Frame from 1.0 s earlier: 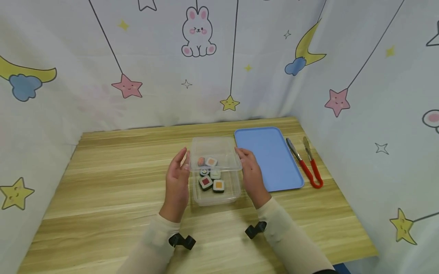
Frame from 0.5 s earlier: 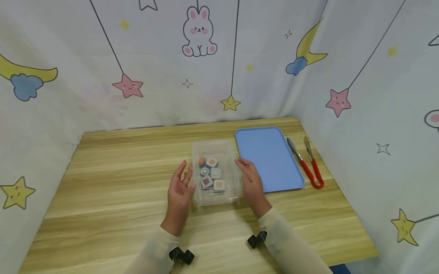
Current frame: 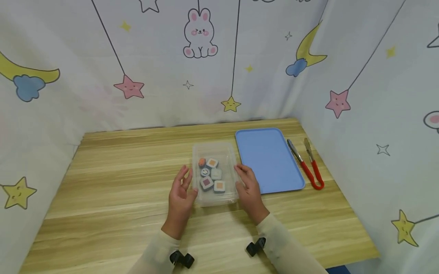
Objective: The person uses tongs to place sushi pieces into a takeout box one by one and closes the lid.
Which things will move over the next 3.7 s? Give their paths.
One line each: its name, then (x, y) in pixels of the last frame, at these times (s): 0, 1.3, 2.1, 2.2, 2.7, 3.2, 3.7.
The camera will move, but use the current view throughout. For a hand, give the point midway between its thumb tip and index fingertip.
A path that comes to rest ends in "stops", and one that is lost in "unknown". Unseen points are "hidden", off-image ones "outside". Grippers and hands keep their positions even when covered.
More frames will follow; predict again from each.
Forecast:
left hand: (190, 178) (197, 167) (205, 159) (205, 159) (205, 166) (169, 170) (165, 181)
right hand: (233, 172) (228, 160) (214, 158) (214, 160) (216, 164) (246, 163) (255, 173)

